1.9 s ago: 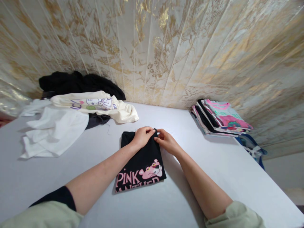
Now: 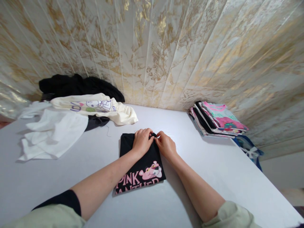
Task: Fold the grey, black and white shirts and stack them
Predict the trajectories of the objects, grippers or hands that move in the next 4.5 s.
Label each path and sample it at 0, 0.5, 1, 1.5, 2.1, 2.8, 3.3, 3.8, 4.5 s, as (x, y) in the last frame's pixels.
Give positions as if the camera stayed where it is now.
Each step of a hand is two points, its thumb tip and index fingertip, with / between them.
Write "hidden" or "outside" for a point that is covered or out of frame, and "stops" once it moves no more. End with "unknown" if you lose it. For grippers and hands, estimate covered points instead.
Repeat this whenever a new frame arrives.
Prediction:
left hand: (152, 137)/(153, 135) (152, 137)/(152, 135) (152, 138)/(152, 135) (127, 135)/(132, 132) (120, 140)/(122, 139) (122, 141)/(121, 145) (123, 141)/(122, 144) (123, 138)/(123, 140) (122, 137)/(121, 138)
right hand: (156, 139)/(156, 138) (156, 135)/(155, 136) (156, 135)/(154, 134) (158, 134)/(155, 133) (125, 141)/(125, 138) (125, 137)/(126, 138) (125, 137)/(123, 138) (126, 139)/(123, 136) (129, 140)/(127, 137)

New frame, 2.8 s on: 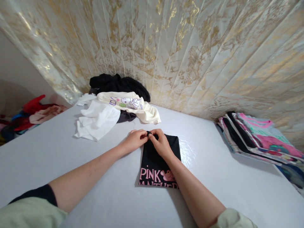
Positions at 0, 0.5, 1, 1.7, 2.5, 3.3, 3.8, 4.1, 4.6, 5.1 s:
left hand: (147, 138)/(145, 141) (148, 138)/(146, 140) (148, 135)/(147, 137) (146, 134)/(146, 135) (147, 133)/(148, 133) (143, 133)/(150, 130) (146, 132)/(149, 132) (144, 130)/(148, 129) stops
right hand: (151, 135)/(151, 135) (151, 135)/(149, 135) (151, 137)/(148, 133) (152, 138)/(151, 134) (179, 140)/(177, 139) (165, 135)/(162, 133) (165, 135)/(163, 133) (163, 133)/(159, 131) (169, 129)/(167, 129) (168, 130)/(166, 131)

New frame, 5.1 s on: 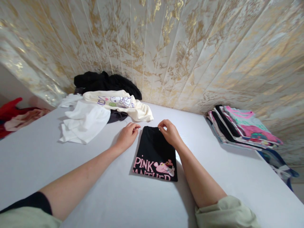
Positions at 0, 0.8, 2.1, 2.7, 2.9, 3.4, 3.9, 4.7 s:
left hand: (136, 129)/(140, 128) (137, 130)/(141, 130) (149, 168)/(148, 169) stops
right hand: (160, 127)/(159, 128) (166, 139)/(162, 139) (148, 128)/(146, 129) (147, 130)/(142, 128) (147, 130)/(143, 128) (150, 125)/(148, 125) (145, 128)/(146, 127) (143, 127)/(147, 130)

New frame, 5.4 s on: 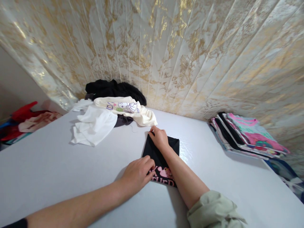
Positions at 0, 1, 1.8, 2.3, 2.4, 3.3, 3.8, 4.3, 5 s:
black Pink Panther T-shirt: (161, 157) (161, 156) (163, 156) (162, 157) (162, 157) (165, 139) (166, 139) stops
left hand: (154, 171)/(152, 172) (169, 194)/(177, 185) (153, 166)/(153, 165) (142, 168)/(140, 170) (143, 170)/(140, 171) (150, 148)/(149, 150) (150, 151)/(149, 150) (150, 153)/(148, 153) (148, 152)/(148, 153)
right hand: (150, 133)/(150, 132) (179, 143)/(178, 140) (179, 139)/(178, 137) (186, 163)/(185, 166) (184, 171)/(185, 176) (183, 154)/(180, 154) (182, 156)/(179, 158) (182, 157)/(180, 159) (183, 159)/(182, 161)

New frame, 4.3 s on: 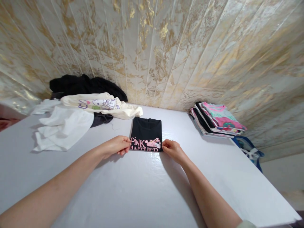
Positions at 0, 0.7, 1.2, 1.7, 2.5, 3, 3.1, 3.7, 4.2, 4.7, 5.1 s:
left hand: (130, 148)/(129, 148) (129, 148)/(129, 148) (129, 147)/(129, 147) (132, 147)/(129, 148) (135, 146)/(130, 149) (131, 151)/(131, 149) (131, 151)/(130, 150) (130, 151)/(130, 150) (125, 153)/(128, 152) (123, 152)/(125, 152) (125, 149)/(126, 150)

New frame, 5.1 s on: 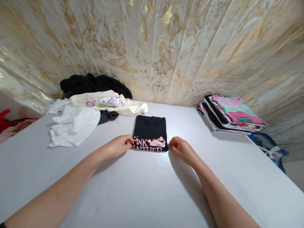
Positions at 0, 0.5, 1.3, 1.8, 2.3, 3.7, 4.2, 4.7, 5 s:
left hand: (131, 146)/(131, 147) (135, 146)/(131, 149) (135, 144)/(134, 142) (129, 142)/(130, 138) (130, 144)/(133, 144) (143, 151)/(141, 133) (133, 149)/(126, 153) (132, 144)/(126, 150) (150, 151)/(151, 148)
right hand: (174, 147)/(170, 148) (167, 146)/(169, 150) (165, 145)/(169, 151) (168, 144)/(170, 148) (169, 144)/(167, 143) (166, 151)/(166, 137) (169, 151)/(166, 136) (174, 149)/(172, 149) (171, 151)/(171, 152)

